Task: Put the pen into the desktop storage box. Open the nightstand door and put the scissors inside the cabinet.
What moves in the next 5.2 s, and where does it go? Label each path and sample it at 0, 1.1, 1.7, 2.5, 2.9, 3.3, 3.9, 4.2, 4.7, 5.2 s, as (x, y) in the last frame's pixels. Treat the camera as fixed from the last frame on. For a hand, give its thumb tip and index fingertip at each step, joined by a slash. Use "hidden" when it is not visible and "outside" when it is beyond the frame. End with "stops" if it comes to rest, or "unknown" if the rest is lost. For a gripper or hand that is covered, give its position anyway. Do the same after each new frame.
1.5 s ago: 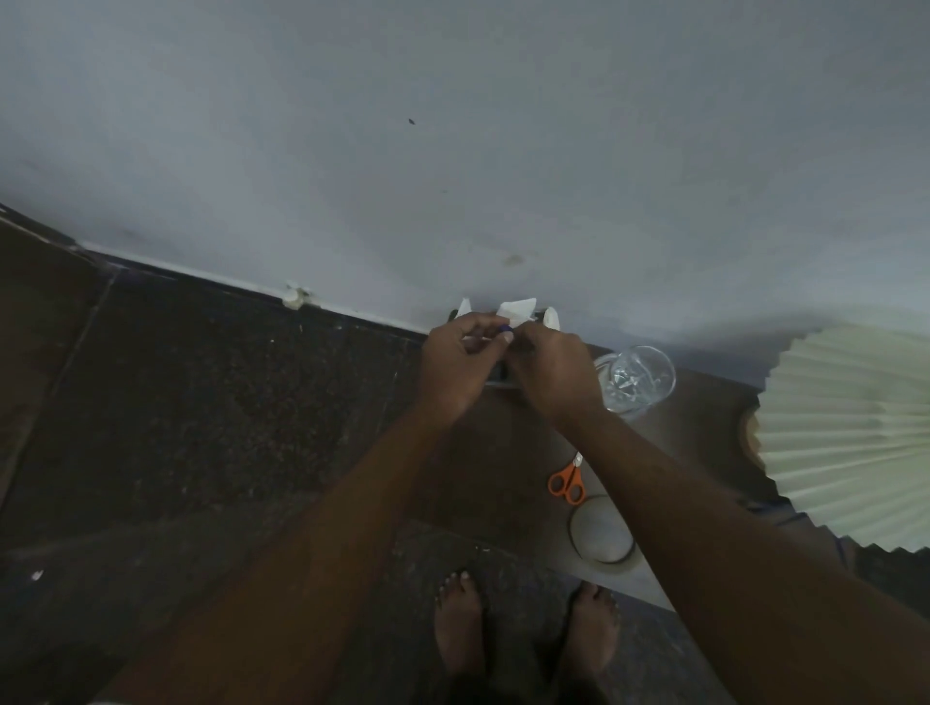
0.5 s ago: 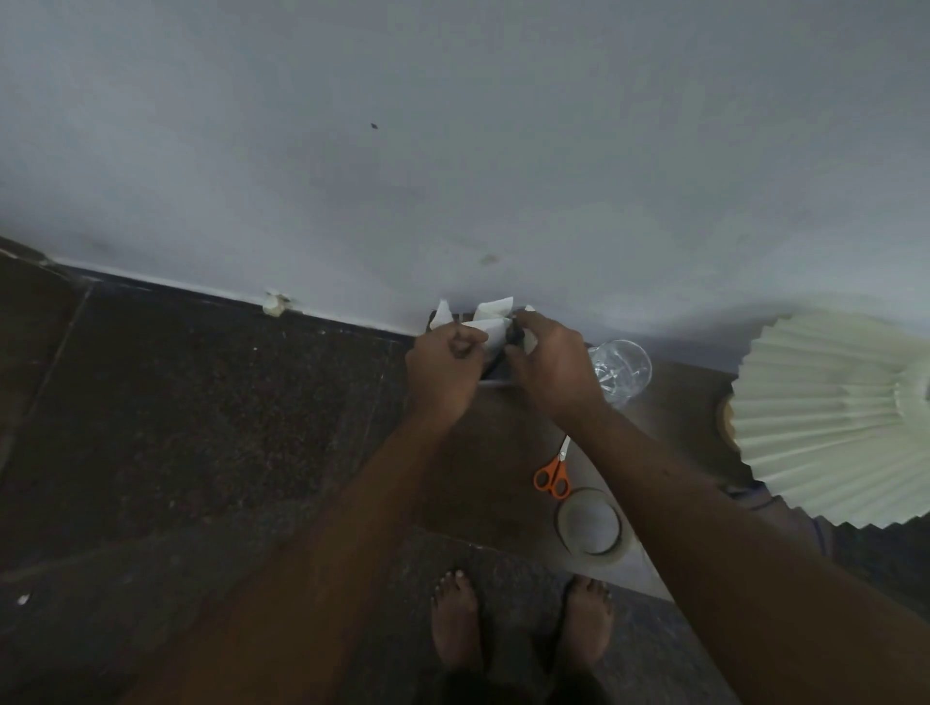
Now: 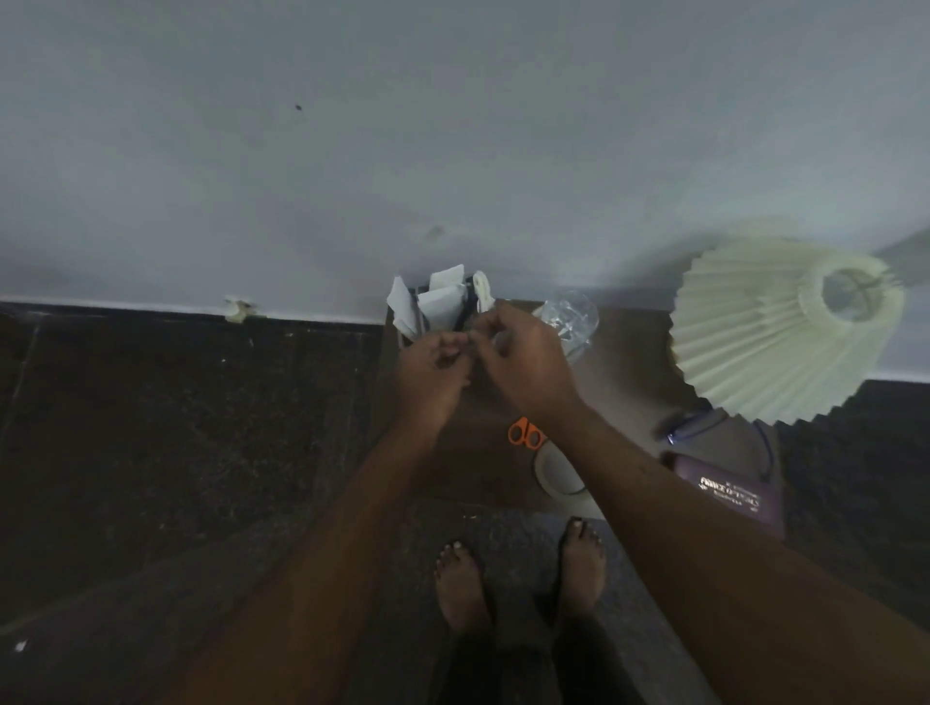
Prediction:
brown cabinet door: hidden (472, 526) (449, 494) (449, 473) (434, 471) (418, 488) (379, 468) (367, 466) (381, 455) (367, 425)
brown cabinet door: hidden (695, 558) (657, 534) (647, 527) (649, 555) (656, 592) (713, 602) (716, 598) (734, 615) (749, 582)
left hand: (474, 352)/(471, 347) (541, 563)/(548, 559) (528, 521)/(525, 512) (535, 546)/(535, 549) (527, 588)/(510, 576) (469, 650)/(458, 623) (397, 690)/(371, 665) (376, 700)/(350, 680) outside (480, 688)/(483, 678)
right hand: (478, 335)/(480, 332) (603, 556)/(603, 571) (577, 525)/(575, 526) (577, 541)/(574, 543) (581, 599)/(598, 573) (605, 663)/(623, 644) outside outside outside (598, 704)/(598, 704)

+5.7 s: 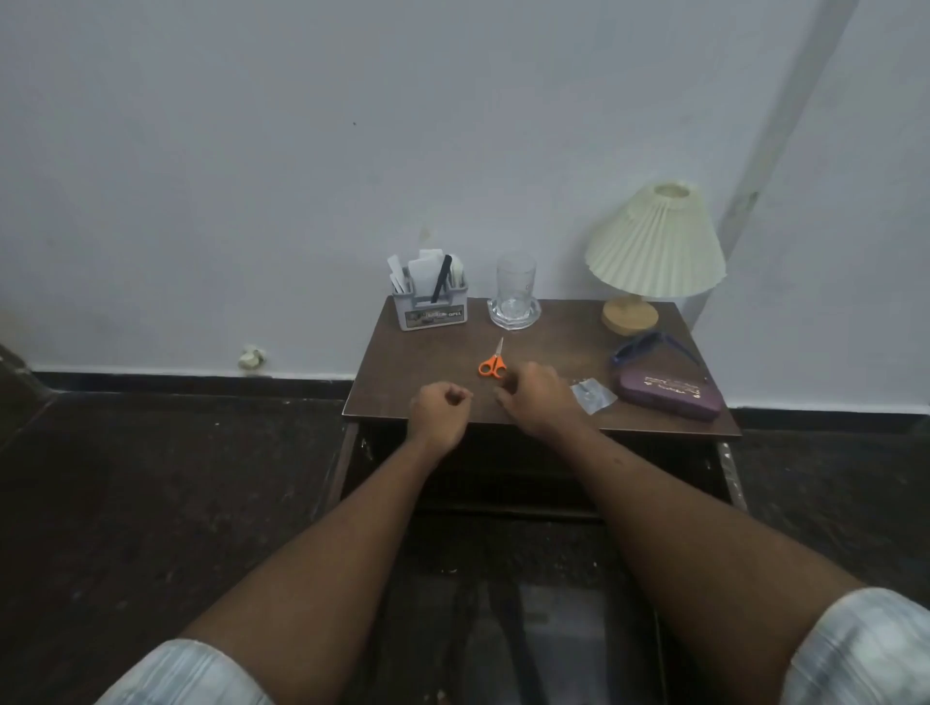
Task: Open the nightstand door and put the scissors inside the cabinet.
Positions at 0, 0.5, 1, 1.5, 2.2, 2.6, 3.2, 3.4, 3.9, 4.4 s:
orange-handled scissors: (494, 362) (494, 356) (484, 355) (468, 411) (450, 466) (437, 449) (435, 446) stops
left hand: (467, 401)/(472, 397) (477, 366)/(482, 378) (483, 364)/(488, 364) (469, 403)/(466, 407) (443, 458)/(446, 455) (429, 457)/(429, 452) (417, 447)/(419, 441) (420, 452)/(424, 448) (442, 465)/(450, 460) (487, 456)/(499, 456)
right hand: (498, 389)/(503, 393) (495, 351)/(509, 354) (491, 356)/(497, 367) (467, 402)/(473, 409) (447, 460)/(453, 457) (430, 444)/(437, 451) (425, 437)/(417, 450) (421, 439)/(418, 448) (450, 462)/(447, 461) (503, 457)/(502, 455)

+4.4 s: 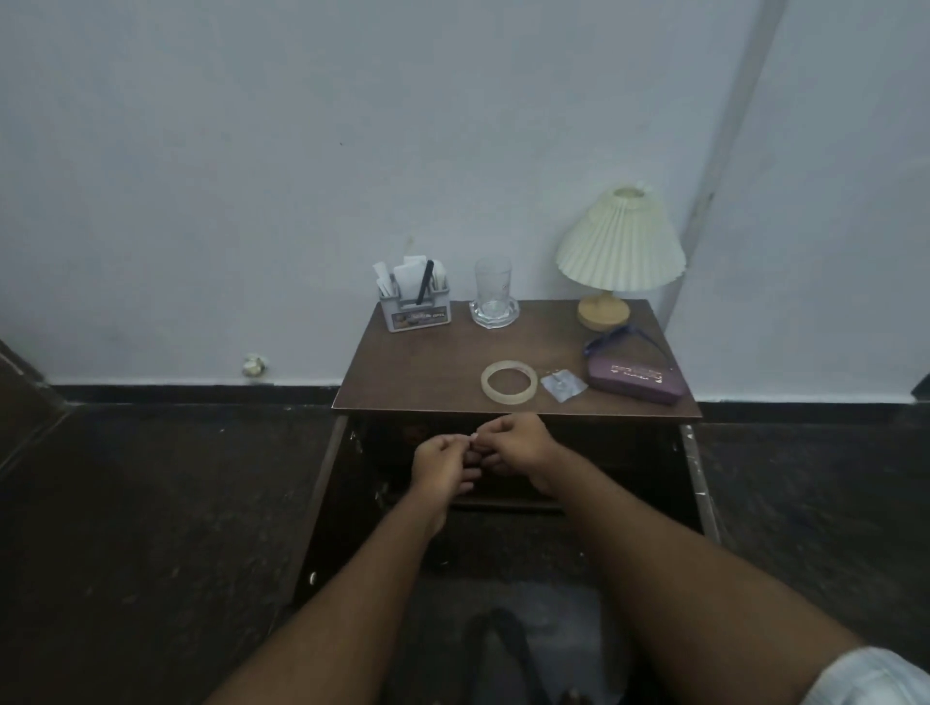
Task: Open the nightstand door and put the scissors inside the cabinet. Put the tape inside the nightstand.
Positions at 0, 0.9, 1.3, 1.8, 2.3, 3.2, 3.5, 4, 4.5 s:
roll of clear tape: (509, 382) (508, 381) (506, 380) (503, 382) (501, 380) (478, 418) (478, 458) (473, 476) (472, 460)
left hand: (461, 438)/(472, 438) (495, 382)/(474, 367) (496, 382)/(476, 368) (487, 381)/(469, 371) (475, 368)/(483, 372) (446, 412)/(456, 421) (447, 462)/(454, 458) (445, 480)/(451, 479) (448, 468)/(450, 463)
right hand: (476, 438)/(475, 437) (516, 386)/(536, 381) (514, 385)/(536, 384) (518, 385)/(535, 381) (521, 377)/(528, 369) (508, 408)/(507, 402) (502, 451)/(506, 444) (500, 482)/(497, 478) (494, 468)/(499, 459)

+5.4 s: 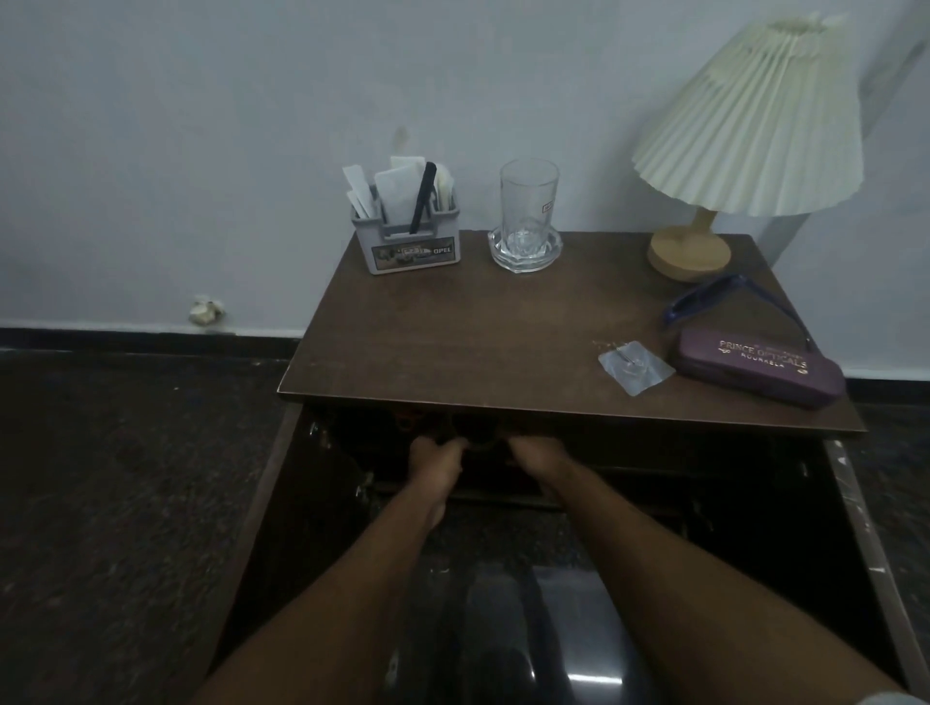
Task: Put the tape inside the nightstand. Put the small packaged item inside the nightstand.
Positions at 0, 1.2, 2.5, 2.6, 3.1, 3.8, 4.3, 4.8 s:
small clear plastic packet: (635, 368) (635, 368) (632, 367) (630, 366) (627, 366) (620, 387) (565, 448) (546, 515)
left hand: (464, 440)/(452, 436) (465, 488)/(479, 474) (608, 377)/(585, 348) (613, 370)/(586, 350) (615, 377)/(596, 365) (584, 378)/(589, 378) (549, 413)/(549, 411) (510, 531)/(520, 529)
right hand: (498, 434)/(496, 441) (523, 483)/(513, 468) (646, 384)/(665, 382) (643, 379)/(664, 377) (638, 385)/(659, 384) (647, 396)/(651, 374) (600, 420)/(590, 429) (587, 520)/(579, 518)

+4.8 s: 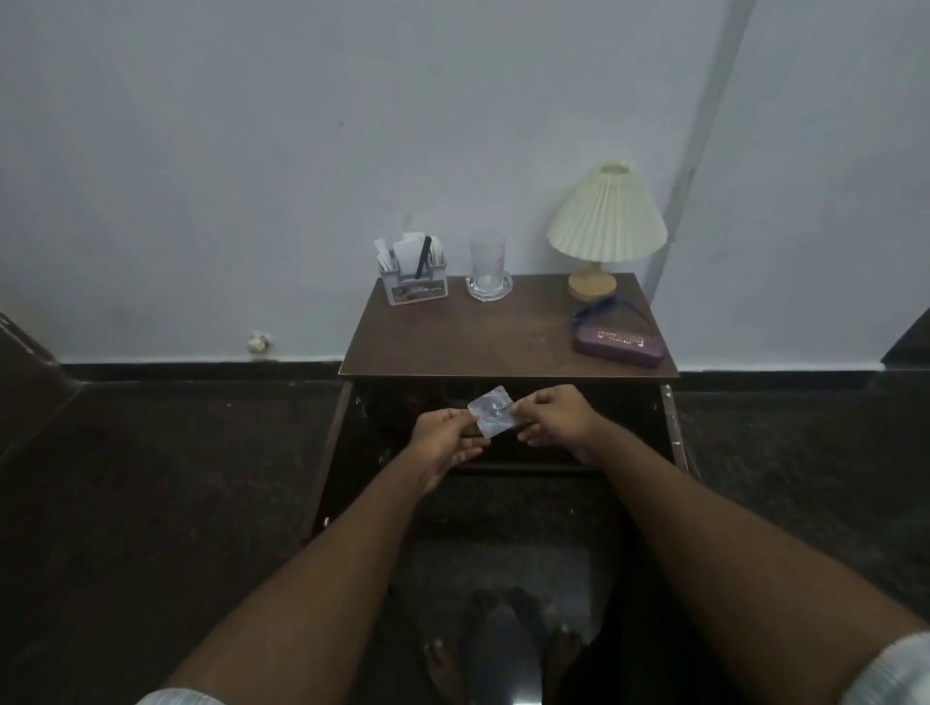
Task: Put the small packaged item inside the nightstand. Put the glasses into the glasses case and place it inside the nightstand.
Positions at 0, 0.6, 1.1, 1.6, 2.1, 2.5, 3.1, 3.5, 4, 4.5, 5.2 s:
small clear plastic packet: (494, 411) (509, 424) (514, 401) (511, 403) (512, 395) (513, 387) stops
blue-framed glasses: (599, 308) (599, 308) (599, 308) (599, 308) (599, 308) (599, 308) (599, 308) (599, 308) (581, 315) (640, 296) (561, 316)
left hand: (475, 415)/(480, 416) (494, 427)/(496, 423) (500, 416)/(498, 413) (493, 409)/(487, 413) (496, 411)/(502, 414) (501, 417)/(512, 413) (553, 369)/(566, 364) (564, 340)/(572, 330) (556, 348)/(559, 340) (555, 342)/(560, 340) (505, 338)/(510, 331)
right hand: (512, 408)/(510, 411) (527, 431)/(523, 433) (528, 414)/(528, 414) (522, 400)/(531, 405) (508, 401)/(522, 409) (519, 419)/(525, 418) (592, 359)/(594, 361) (595, 316)/(606, 317) (581, 298)/(600, 308) (598, 288)/(611, 289) (563, 346)/(573, 335)

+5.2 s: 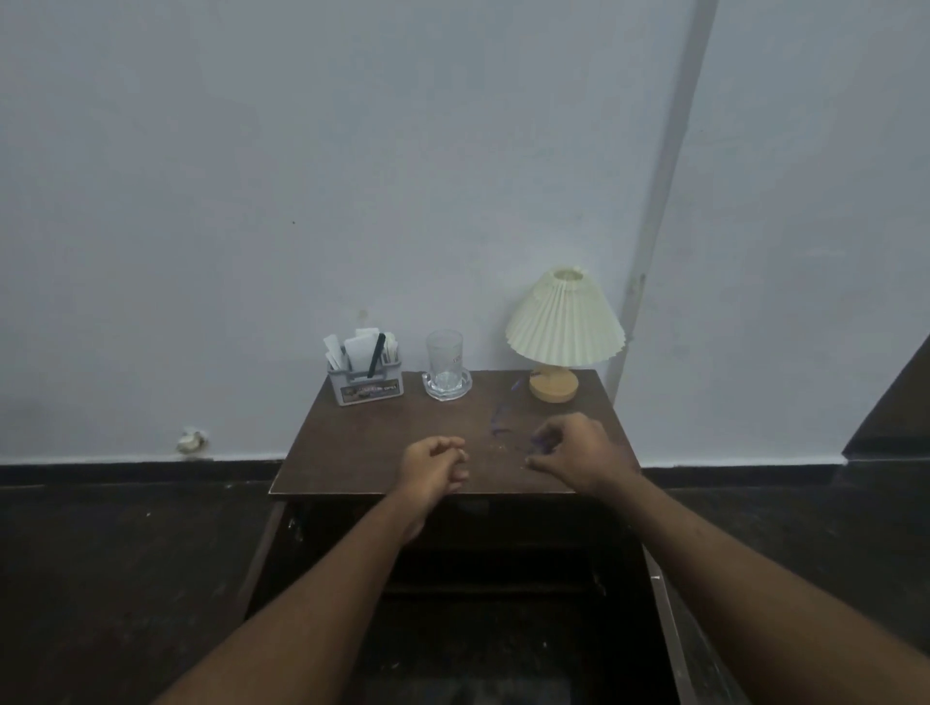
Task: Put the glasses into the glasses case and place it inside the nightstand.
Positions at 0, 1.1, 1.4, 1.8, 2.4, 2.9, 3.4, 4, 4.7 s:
blue-framed glasses: (520, 429) (449, 446) (458, 446) (452, 430) (448, 452) (436, 456) stops
purple glasses case: (579, 453) (579, 453) (579, 453) (579, 453) (579, 453) (579, 453) (579, 453) (573, 449) (518, 458)
left hand: (459, 454)/(465, 446) (415, 442)/(425, 422) (413, 450)/(430, 437) (408, 430)/(416, 422) (410, 452)/(411, 451) (400, 455)/(400, 451) (415, 436)/(413, 423) (562, 467)/(547, 428) (516, 480)/(501, 440)
right hand: (523, 464)/(533, 450) (478, 450)/(485, 421) (483, 453)/(485, 426) (486, 419)/(486, 425) (483, 447)/(485, 443) (468, 450)/(469, 447) (482, 443)/(490, 436) (575, 472)/(583, 442) (522, 481)/(523, 453)

